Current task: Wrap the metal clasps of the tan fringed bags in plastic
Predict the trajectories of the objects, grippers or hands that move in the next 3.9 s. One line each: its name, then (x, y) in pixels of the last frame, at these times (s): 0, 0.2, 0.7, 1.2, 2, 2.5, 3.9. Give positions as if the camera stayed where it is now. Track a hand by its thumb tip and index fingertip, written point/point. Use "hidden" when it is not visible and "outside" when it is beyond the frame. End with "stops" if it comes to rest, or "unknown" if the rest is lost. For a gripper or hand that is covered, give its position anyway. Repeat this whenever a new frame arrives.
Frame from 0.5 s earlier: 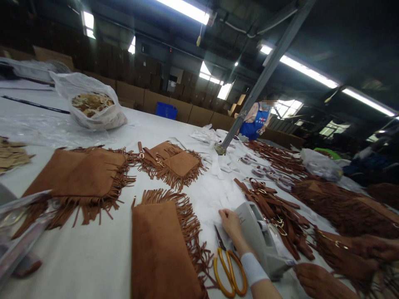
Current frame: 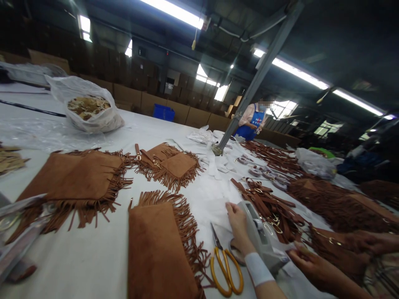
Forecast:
small translucent plastic sheet: (227, 202) (229, 205) outside outside outside outside outside
right hand: (228, 202)/(226, 206) (230, 201)/(229, 210) (171, 298)/outside (248, 270)/(235, 255) outside outside outside

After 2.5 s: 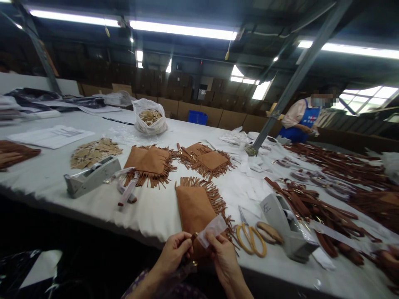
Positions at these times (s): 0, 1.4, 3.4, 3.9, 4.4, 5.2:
tan fringed bag: (201, 214) (200, 214) (203, 206) (201, 218) stops
small translucent plastic sheet: (212, 231) (207, 234) hidden (161, 276) (171, 273) (168, 274)
right hand: (207, 230)/(206, 232) (200, 239)/(200, 240) unknown

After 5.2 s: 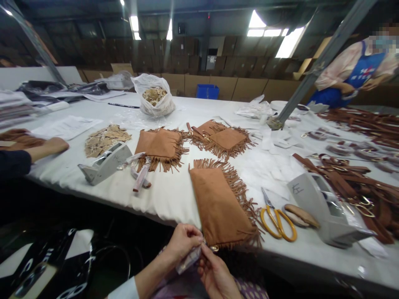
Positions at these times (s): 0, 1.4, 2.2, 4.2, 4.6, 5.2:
small translucent plastic sheet: (190, 259) (199, 249) (193, 259) hidden (200, 247) (194, 249)
piece of clear tape: hidden hidden hidden (378, 253) (367, 278) (198, 247)
left hand: (202, 239)/(202, 239) (198, 258)/(207, 249) (189, 242)/(189, 244) unknown
right hand: (203, 243)/(200, 247) (207, 243)/(206, 250) (200, 241)/(203, 253) (377, 245)/(377, 253) (359, 271)/(356, 276) (199, 245)/(201, 257)

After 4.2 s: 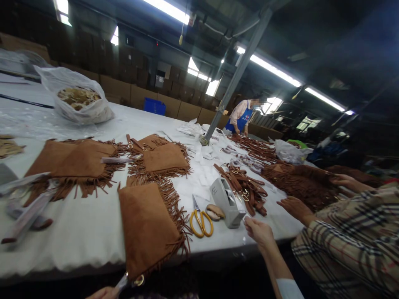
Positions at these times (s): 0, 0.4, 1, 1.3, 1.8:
small translucent plastic sheet: hidden (120, 277) (112, 284) stops
piece of clear tape: (244, 219) (241, 238) (118, 278) stops
right hand: (243, 214)/(244, 219) (238, 235)/(237, 239) (118, 275)/(121, 289) stops

